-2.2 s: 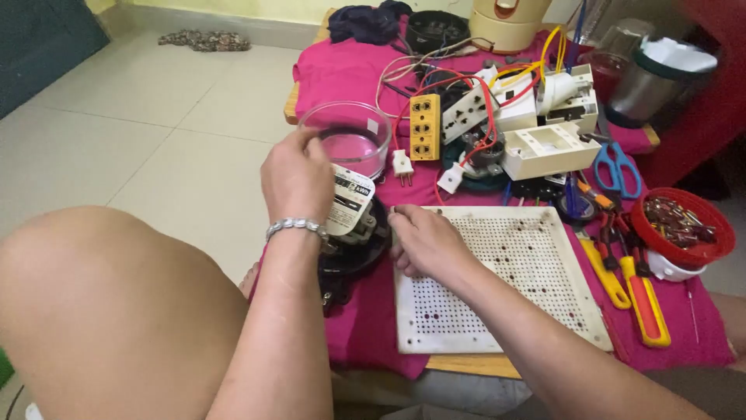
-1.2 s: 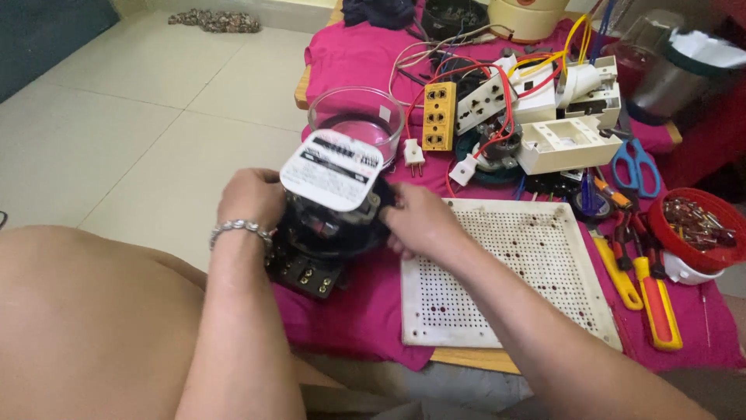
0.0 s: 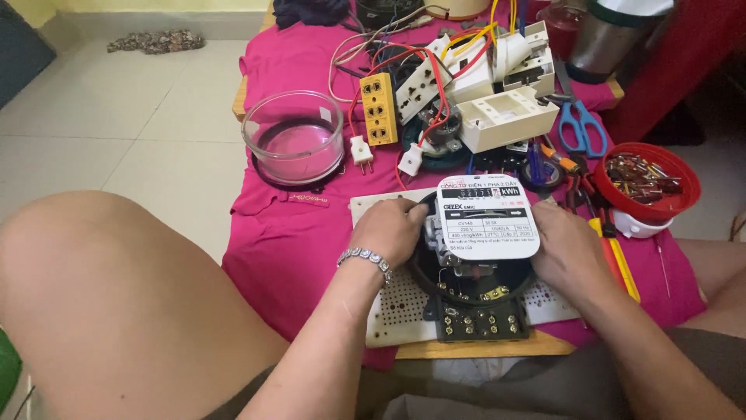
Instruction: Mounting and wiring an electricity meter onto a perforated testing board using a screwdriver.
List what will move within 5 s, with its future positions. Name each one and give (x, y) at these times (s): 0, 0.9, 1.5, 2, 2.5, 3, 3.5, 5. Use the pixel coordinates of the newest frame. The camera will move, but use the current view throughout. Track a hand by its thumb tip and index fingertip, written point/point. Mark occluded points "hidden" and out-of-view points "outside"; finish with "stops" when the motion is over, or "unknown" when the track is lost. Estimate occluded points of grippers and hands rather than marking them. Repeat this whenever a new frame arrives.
black electricity meter with white faceplate: (480, 251) (495, 299) (495, 322) (506, 339) stops
left hand: (425, 209)/(418, 214) (463, 210)/(467, 229) (470, 235)/(461, 245) (484, 248)/(482, 250) (479, 234)/(474, 250) (471, 246)/(458, 262) (471, 246)/(472, 260) (472, 246)/(475, 257)
right hand: (530, 235)/(524, 233) (537, 223)/(518, 255) (520, 240)/(499, 285) (515, 242)/(502, 282) (513, 243)/(498, 255) (625, 198)/(637, 201) (663, 184)/(664, 180) (671, 162)/(676, 158)

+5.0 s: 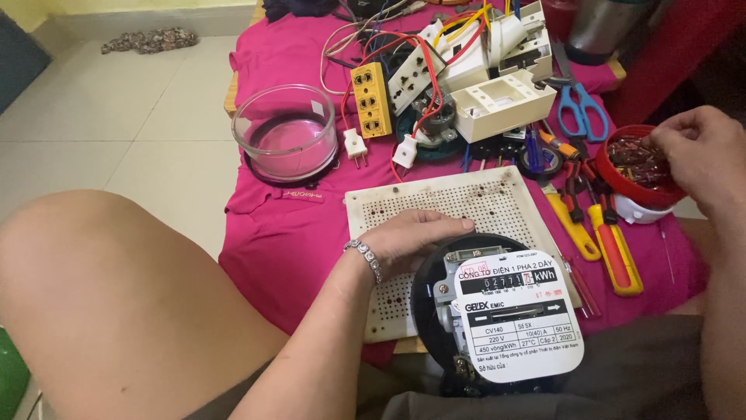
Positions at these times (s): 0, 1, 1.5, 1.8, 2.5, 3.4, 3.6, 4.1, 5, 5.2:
right hand: (667, 137)/(671, 134) (651, 149)/(654, 149) (650, 143)/(654, 144) (647, 143)/(646, 137) (701, 164)/(687, 153) (706, 173)/(668, 165) (697, 185)/(658, 178) (693, 185)/(647, 167) (699, 182)/(656, 159) (683, 176)/(647, 152)

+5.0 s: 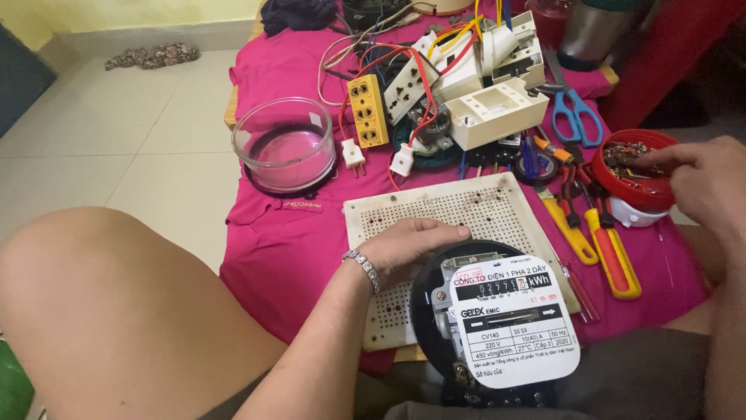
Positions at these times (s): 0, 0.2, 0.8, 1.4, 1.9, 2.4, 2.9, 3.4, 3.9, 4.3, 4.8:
small metal screw: hidden hidden hidden hidden hidden (497, 206) (488, 219) stops
right hand: (693, 183)/(650, 162) (676, 177)/(640, 155) (643, 184)/(639, 179) (640, 181)/(639, 181) (638, 184)/(642, 185) (506, 215)/(499, 207) (545, 183)/(538, 178) (650, 177)/(647, 170) (647, 187)/(653, 186) (647, 183)/(658, 182) (512, 205)/(516, 202)

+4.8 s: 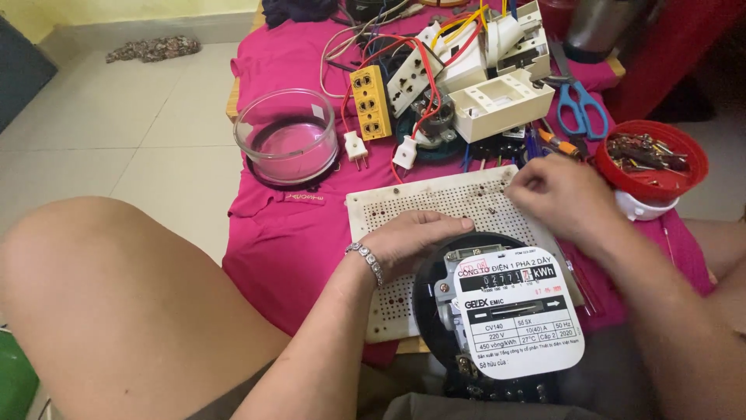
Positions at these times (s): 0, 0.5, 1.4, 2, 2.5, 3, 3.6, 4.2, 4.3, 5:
small metal screw: hidden hidden hidden hidden (642, 119) (460, 211) (451, 218) hidden hidden hidden
left hand: (466, 225)/(468, 239) (462, 225)/(465, 237) (463, 225)/(464, 240) (466, 225)/(463, 241) (458, 220)/(462, 241) (455, 226)/(455, 233) (436, 214)/(447, 230) (437, 215)/(446, 233) (439, 215)/(448, 233) (448, 219)/(451, 236)
right hand: (513, 195)/(518, 192) (515, 193)/(526, 194) (670, 157)/(654, 155) (636, 158)/(665, 149) (659, 122)/(674, 114) (475, 213)/(465, 199) (468, 218)/(454, 215) (462, 222)/(453, 221) (462, 223)/(452, 225) (465, 226)/(458, 226)

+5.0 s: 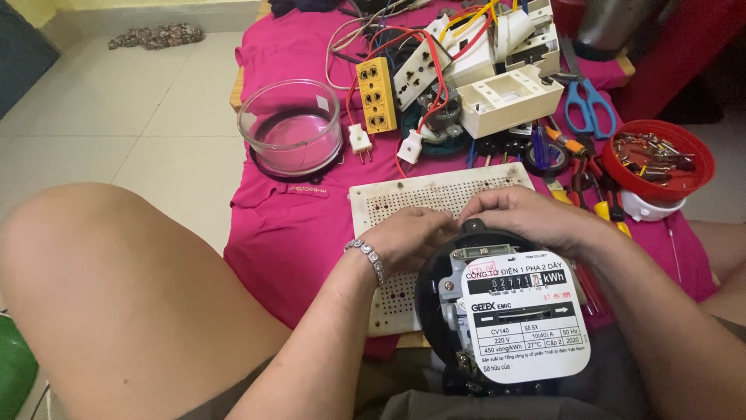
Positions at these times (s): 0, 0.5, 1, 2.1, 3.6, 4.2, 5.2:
left hand: (454, 217)/(457, 235) (452, 214)/(458, 232) (453, 204)/(458, 224) (466, 246)/(467, 224) (460, 242)/(460, 243) (455, 231)/(456, 230) (458, 245)/(467, 253)
right hand: (471, 225)/(464, 225) (475, 221)/(467, 224) (474, 228)/(463, 224) (478, 224)/(464, 225) (491, 230)/(475, 232) (492, 213)/(477, 218) (513, 211)/(485, 208)

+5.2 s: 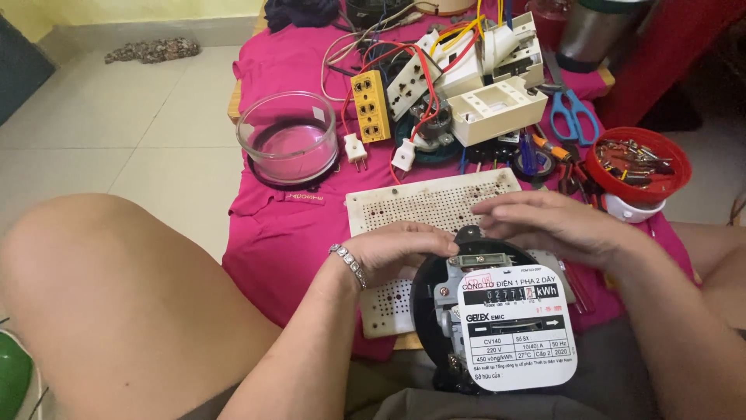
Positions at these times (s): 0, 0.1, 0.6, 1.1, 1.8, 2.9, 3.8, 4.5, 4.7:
thin red-handled screwdriver: (576, 291) (576, 291) (576, 291) (576, 291) (556, 234) (558, 257) stops
right hand: (501, 213)/(475, 211) (517, 208)/(504, 214) (514, 220)/(515, 214) (551, 214)/(554, 213) (551, 234)/(565, 232) (574, 270)/(547, 244) (571, 267)/(543, 243) stops

